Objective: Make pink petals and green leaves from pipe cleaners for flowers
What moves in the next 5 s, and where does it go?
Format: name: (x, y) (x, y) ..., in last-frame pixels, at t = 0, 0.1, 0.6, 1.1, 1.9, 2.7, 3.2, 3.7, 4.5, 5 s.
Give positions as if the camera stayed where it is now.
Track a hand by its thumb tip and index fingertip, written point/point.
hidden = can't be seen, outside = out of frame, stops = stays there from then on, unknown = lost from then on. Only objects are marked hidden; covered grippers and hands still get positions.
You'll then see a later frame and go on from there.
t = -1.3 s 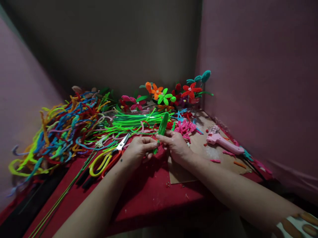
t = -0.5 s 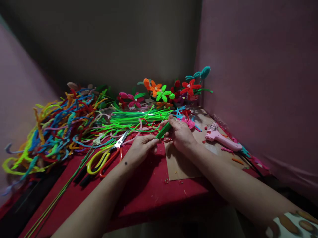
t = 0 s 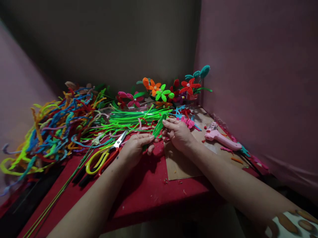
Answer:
left hand: (155, 138)/(157, 144) (155, 138)/(157, 144) (153, 139)/(157, 145) (153, 137)/(156, 143) (157, 137)/(158, 146) (159, 141)/(159, 129) (160, 142)/(160, 129) (158, 137)/(163, 138) (159, 140)/(160, 132) (159, 140)/(162, 142)
right hand: (162, 121)/(164, 124) (162, 122)/(165, 124) (161, 124)/(164, 123) (157, 129)/(162, 133) (160, 131)/(161, 133) (162, 123)/(162, 125) (163, 122)/(162, 123) (162, 122)/(162, 123) (165, 119)/(167, 122) (158, 126)/(159, 128)

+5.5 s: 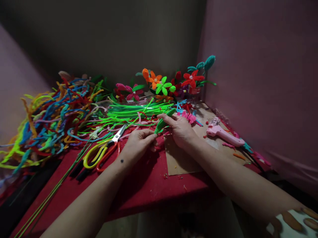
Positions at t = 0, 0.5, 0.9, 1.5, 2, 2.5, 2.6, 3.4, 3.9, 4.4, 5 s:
green pipe cleaner leaf: (162, 123) (164, 124) (165, 122) (162, 125) (166, 121) (167, 120) (167, 120) (168, 115) (167, 114) (152, 109) (168, 122)
left hand: (160, 136)/(159, 143) (159, 133)/(160, 134) (156, 133)/(156, 138) (155, 131)/(155, 139) (159, 134)/(157, 143) (158, 132)/(159, 144) (158, 134)/(159, 143) (157, 136)/(158, 136) (158, 134)/(157, 142) (148, 128)/(146, 136) (159, 130)/(159, 129)
right hand: (161, 114)/(160, 118) (162, 117)/(162, 118) (159, 120)/(161, 125) (166, 114)/(166, 116) (156, 124)/(155, 125) (159, 119)/(158, 120) (158, 120)/(157, 121) (157, 125)/(163, 131) (158, 126)/(158, 128) (139, 160)/(152, 164) (139, 174)/(153, 171)

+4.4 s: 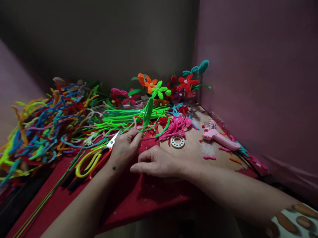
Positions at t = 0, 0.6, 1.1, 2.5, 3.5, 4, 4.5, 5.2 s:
green pipe cleaner leaf: (148, 114) (164, 126) (160, 131) stops
green pipe cleaner: hidden hidden hidden (149, 134) (140, 155) (140, 156) (140, 162) (155, 145)
green pipe cleaner: hidden hidden hidden hidden hidden hidden (103, 77) (151, 141)
left hand: (142, 134)/(141, 142) (154, 135)/(155, 134) (132, 131)/(135, 128) (149, 146)/(153, 144) (103, 141)/(105, 143) unknown
right hand: (132, 168)/(146, 172) (132, 184)/(148, 180) (136, 175)/(151, 173) (173, 111)/(171, 114) (165, 119)/(161, 121) (165, 121)/(161, 122) (158, 125)/(151, 122) (170, 119)/(167, 117)

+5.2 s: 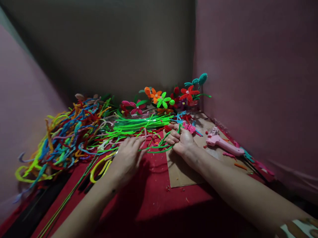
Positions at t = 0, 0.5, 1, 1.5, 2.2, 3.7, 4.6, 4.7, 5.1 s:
green pipe cleaner: (161, 151) (163, 143) (161, 142) (162, 145) (157, 153) (168, 142) (166, 140) (167, 140) (166, 132)
green pipe cleaner: (158, 147) (162, 141) (159, 142) (159, 148) (157, 164) (167, 144) (164, 141) (166, 142) (160, 133)
left hand: (146, 150)/(147, 141) (155, 150)/(156, 151) (148, 151)/(152, 145) (156, 154)/(158, 162) (141, 143)/(142, 143) (176, 147)/(172, 151) (167, 143)/(161, 152) (168, 144)/(162, 152) (151, 138)/(148, 144)
right hand: (175, 126)/(172, 125) (170, 121)/(169, 123) (175, 119)/(176, 119) (182, 116)/(183, 118) (178, 121)/(181, 123) (175, 118)/(174, 122) (173, 118)/(173, 123) (176, 116)/(175, 121) (193, 104)/(191, 112)

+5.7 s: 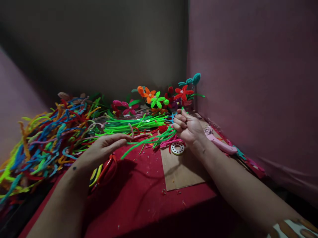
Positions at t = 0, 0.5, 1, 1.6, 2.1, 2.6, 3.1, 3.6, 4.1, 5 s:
green pipe cleaner: (149, 142) (163, 141) (164, 157) (162, 161) (161, 164) (151, 172) (151, 174) (150, 173) (159, 168) (157, 171)
green pipe cleaner: (144, 142) (145, 174) (153, 145) (138, 179) (142, 181) (133, 187) (141, 182) (132, 186) (121, 169) (116, 172)
scissors with yellow and orange handles: (104, 168) (104, 168) (104, 168) (104, 168) (104, 168) (104, 168) (91, 170) hidden hidden (135, 170)
left hand: (128, 142)/(132, 142) (166, 146)/(167, 150) (153, 143)/(153, 149) (156, 137)/(155, 140) (152, 139)/(153, 139) (118, 154)/(117, 154) (89, 181)/(88, 183) unknown
right hand: (181, 109)/(181, 111) (165, 121)/(161, 124) (161, 125)/(158, 127) (157, 132)/(156, 132) (155, 134)/(156, 134) (153, 137)/(155, 139) (152, 140)/(156, 140) (151, 139)/(154, 141) (154, 138)/(158, 139) (152, 142)/(158, 141)

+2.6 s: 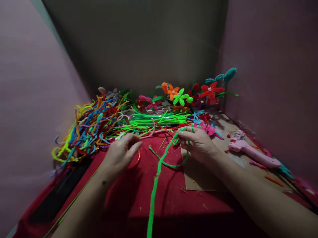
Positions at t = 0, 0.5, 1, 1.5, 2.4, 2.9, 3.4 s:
green pipe cleaner: (174, 166) (174, 168) (173, 166) (182, 163) (180, 166) (180, 169) (178, 169)
green pipe cleaner: (157, 176) (163, 173) (156, 174) (148, 157) (143, 158) (143, 160) (144, 162)
scissors with yellow and orange handles: (133, 153) (121, 153) hidden hidden (158, 161) (160, 163) (160, 164)
left hand: (144, 143)/(142, 144) (118, 162)/(117, 163) unknown
right hand: (177, 133)/(179, 135) (177, 136)/(180, 136) (175, 134)/(178, 136) (179, 133)/(182, 135) (177, 137)/(183, 137) (178, 140)/(182, 137) (181, 142)/(186, 138)

